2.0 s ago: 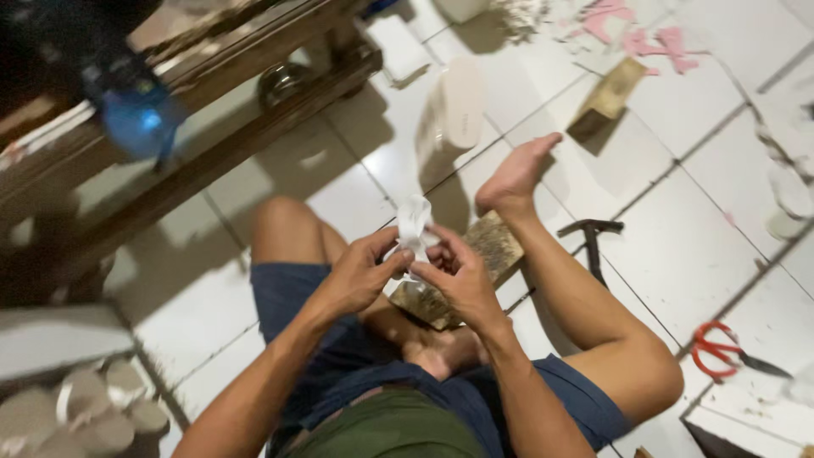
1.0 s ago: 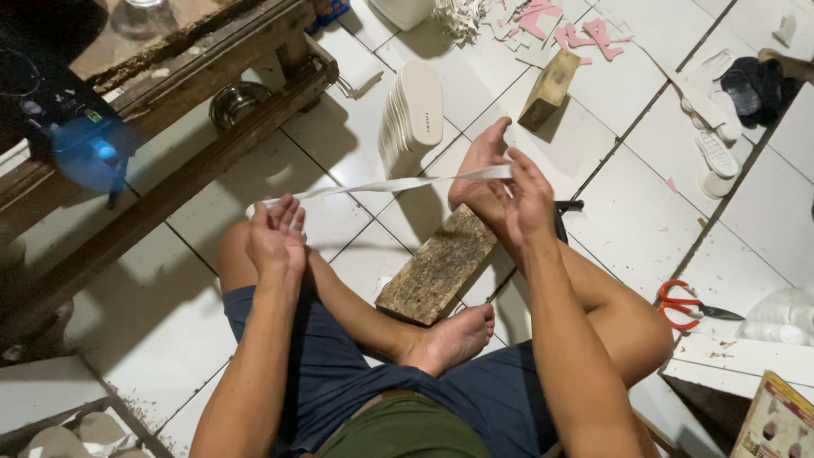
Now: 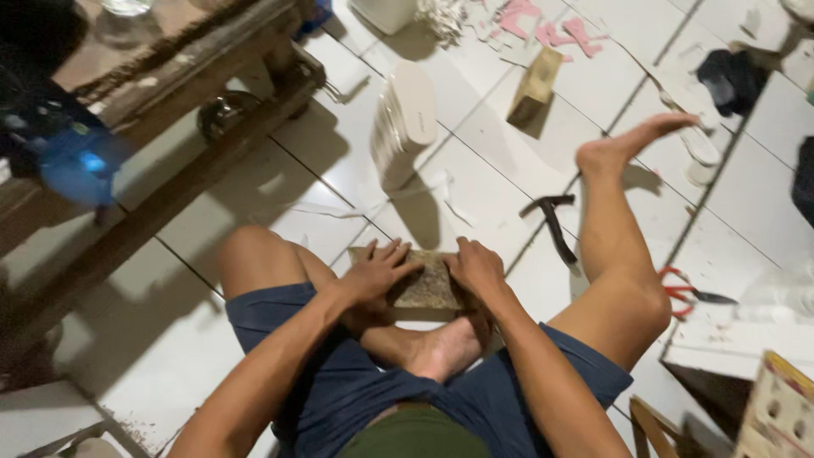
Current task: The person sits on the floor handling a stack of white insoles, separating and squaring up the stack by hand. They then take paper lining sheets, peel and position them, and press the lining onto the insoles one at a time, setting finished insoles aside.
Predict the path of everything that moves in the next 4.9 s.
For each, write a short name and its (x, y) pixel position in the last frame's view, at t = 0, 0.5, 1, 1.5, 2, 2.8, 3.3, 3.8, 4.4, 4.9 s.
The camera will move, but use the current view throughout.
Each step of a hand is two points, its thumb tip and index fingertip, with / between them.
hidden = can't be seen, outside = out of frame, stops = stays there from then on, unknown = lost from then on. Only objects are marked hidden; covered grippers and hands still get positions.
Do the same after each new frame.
white fabric strip: (375, 207) (400, 196) (442, 174) (410, 180) (424, 185) (428, 161) (432, 146) stops
stack of white insoles: (403, 125) (403, 125) (403, 125) (403, 125) (403, 125) (403, 125) (412, 122) (364, 134) (420, 160) (426, 162)
worn dark wooden block: (420, 282) (435, 251) stops
black hammer: (553, 221) (553, 221) (553, 221) (553, 221) (557, 205) (579, 112) stops
left hand: (384, 318)/(427, 257) (344, 225)/(341, 208) (345, 181)/(345, 163) (307, 182)/(310, 176) (304, 202)/(286, 192) (277, 166)/(278, 159) (450, 62)/(378, 37) (366, 80)/(374, 91) (439, 99)/(429, 95) (449, 116)/(415, 103)
right hand: (447, 256)/(457, 237) (475, 201)/(480, 198) (530, 162)/(532, 147) (502, 177)/(497, 169) (540, 201)/(557, 181) (558, 147)/(558, 145) (450, 115)/(444, 116) (411, 111)/(416, 122) (460, 143)/(447, 152) (456, 151)/(439, 163)

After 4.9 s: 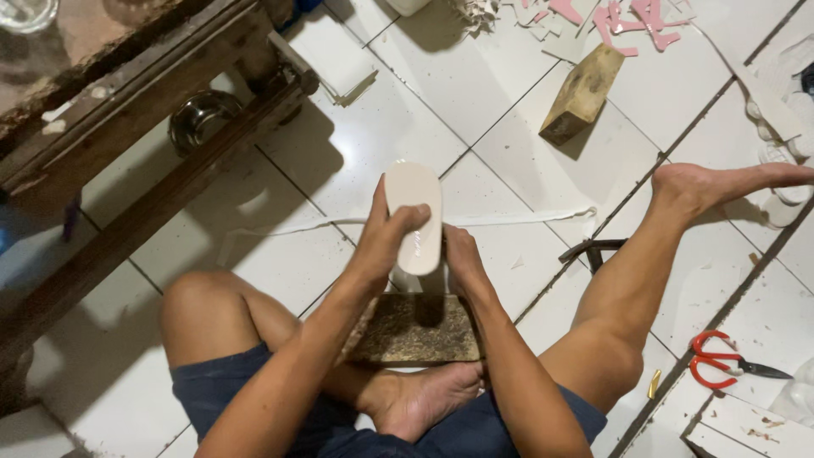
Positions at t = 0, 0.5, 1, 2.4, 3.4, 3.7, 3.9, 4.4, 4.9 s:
white fabric strip: (448, 223) (450, 232) (469, 222) (428, 213) (420, 210) (420, 249) (421, 200) (409, 200) (412, 209)
stack of white insoles: (415, 219) (437, 225) (430, 231) (362, 320) stops
left hand: (424, 218)/(397, 175) (430, 213)/(404, 167) (437, 213)/(401, 166) (364, 231)/(352, 233) (418, 205)/(401, 215) (404, 209)/(391, 202) (402, 206)/(399, 200) (400, 202)/(419, 185) (411, 215)/(424, 192)
right hand: (447, 219)/(428, 226) (449, 234)/(456, 230) (533, 219)/(530, 235) (423, 222)/(422, 221) (408, 234)/(407, 226) (398, 244)/(400, 211) (412, 242)/(406, 219) (397, 225)/(411, 215) (403, 237)/(404, 237)

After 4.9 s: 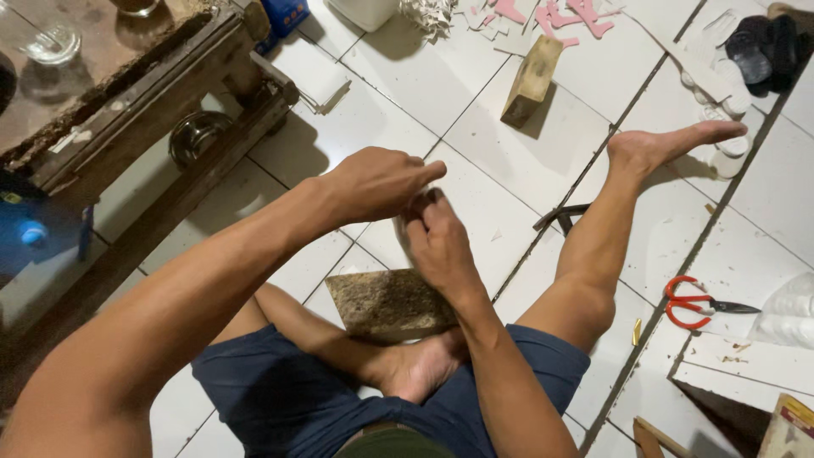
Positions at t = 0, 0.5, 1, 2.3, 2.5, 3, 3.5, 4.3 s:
white fabric strip: (417, 190) (419, 198) (412, 179) (395, 155) (395, 155) (400, 164) (390, 151) (375, 137)
stack of white insoles: (404, 229) (404, 229) (409, 204) (379, 175) stops
left hand: (416, 198)/(425, 176) (411, 179)/(447, 167) (369, 179)/(387, 139) (379, 152)/(383, 145) (369, 157)/(382, 148) (346, 163)/(368, 147) (358, 165)/(373, 152) (368, 135)/(358, 136)
right hand: (412, 218)/(412, 218) (400, 257)/(409, 256) (460, 176)/(472, 179) (411, 163)/(412, 158) (414, 167)/(409, 160) (438, 184)/(435, 177) (397, 127)/(396, 139) (370, 151)/(380, 127)

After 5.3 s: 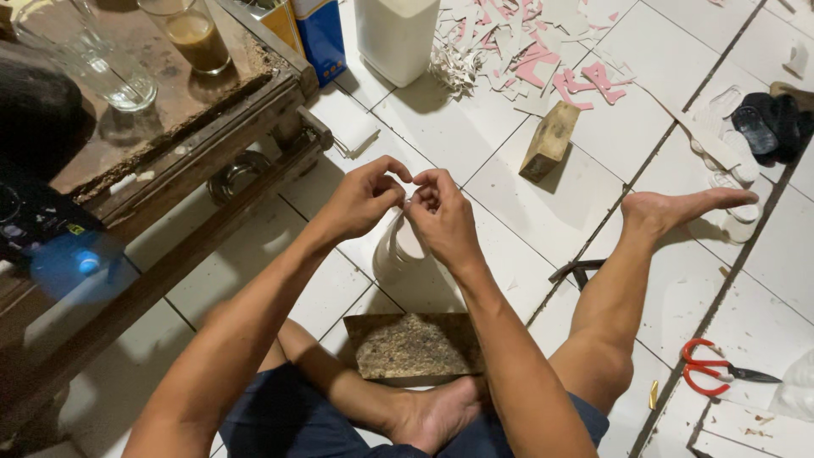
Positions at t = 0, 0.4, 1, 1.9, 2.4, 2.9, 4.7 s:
white fabric strip: (407, 201) (406, 205) (390, 187) (377, 283) (385, 285) (378, 283) outside
stack of white insoles: (401, 244) (401, 244) (391, 214) (406, 280) (420, 283) (418, 280) outside
left hand: (400, 194)/(409, 180) (375, 205)/(392, 196) (403, 218)/(369, 163) (295, 262)/(343, 252) (390, 308)/(372, 274) (420, 335)/(409, 289) (429, 352)/(431, 341)
right hand: (407, 203)/(415, 185) (427, 212)/(427, 199) (424, 254)/(438, 221) (476, 317)/(474, 270) (470, 310)/(500, 276) (462, 335)/(502, 290) outside

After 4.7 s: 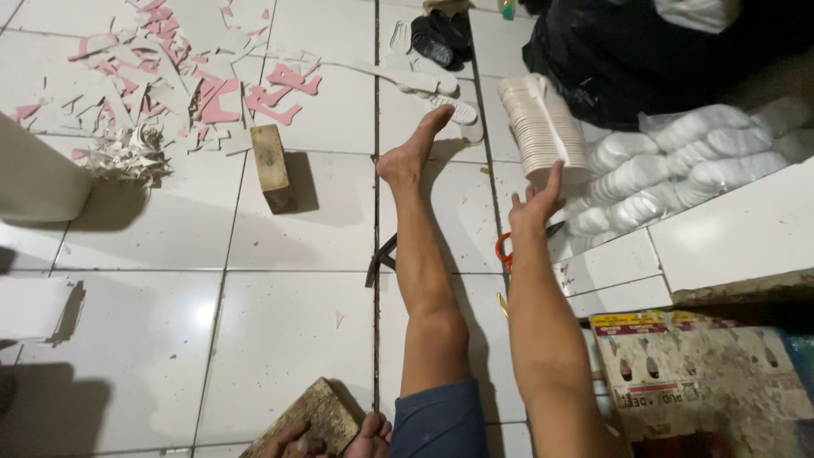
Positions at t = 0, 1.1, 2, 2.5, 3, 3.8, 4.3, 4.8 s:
white fabric strip: (551, 121) hidden hidden hidden (514, 151) stops
stack of white insoles: (542, 130) (508, 147) stops
worn dark wooden block: (309, 422) (297, 419) (251, 380) (237, 413) (250, 386) stops
left hand: (316, 439)/(315, 422) outside/(258, 431) (274, 444)/(233, 423) (308, 456)/(249, 420) (314, 428)/(265, 397) (287, 407)/(244, 378) (278, 409)/(244, 382) (301, 431)/(243, 405)
right hand: (560, 159)/(569, 187) (320, 457)/(274, 419) (303, 407)/(297, 378) (306, 399)/(302, 378) (317, 404)/(315, 375) (337, 427)/(333, 391) (494, 442)/outside (459, 369)/(461, 349)

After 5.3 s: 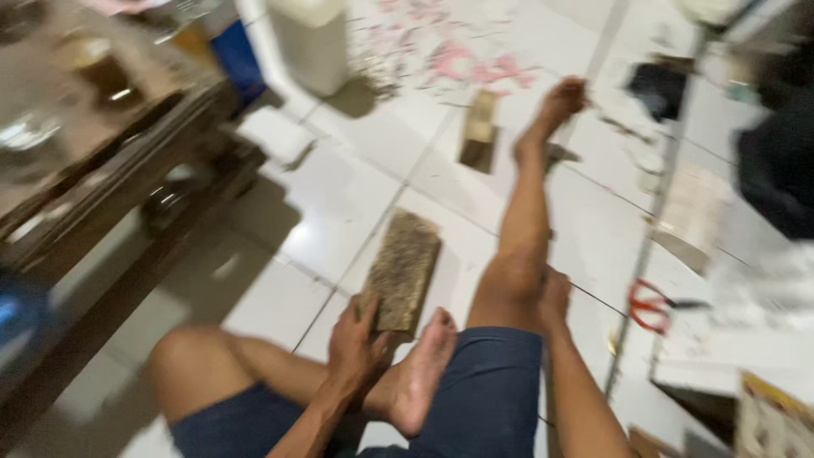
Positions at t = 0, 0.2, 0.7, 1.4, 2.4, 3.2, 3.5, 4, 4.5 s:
worn dark wooden block: (401, 272) (391, 273) (379, 275) (372, 273) (374, 266) (367, 253) (359, 263) (358, 256) (371, 267)
black hammer: hidden hidden hidden (525, 250) (558, 313) (553, 313) (552, 312) (560, 320) hidden
left hand: (389, 338)/(375, 297) (385, 336)/(370, 296) (380, 329)/(364, 289) (378, 325)/(353, 288) (355, 313)/(344, 254) (351, 282)/(346, 243) (332, 266)/(339, 243) (359, 301)/(362, 240) (379, 298)/(368, 256)
right hand: (546, 267)/(542, 253) (536, 254)/(536, 249) (494, 120)/(490, 113) (566, 251)/(561, 244) (534, 333)/(542, 309) (525, 333)/(550, 311) (529, 332)/(553, 313) (567, 101)/(587, 92) (549, 299)/(561, 286)

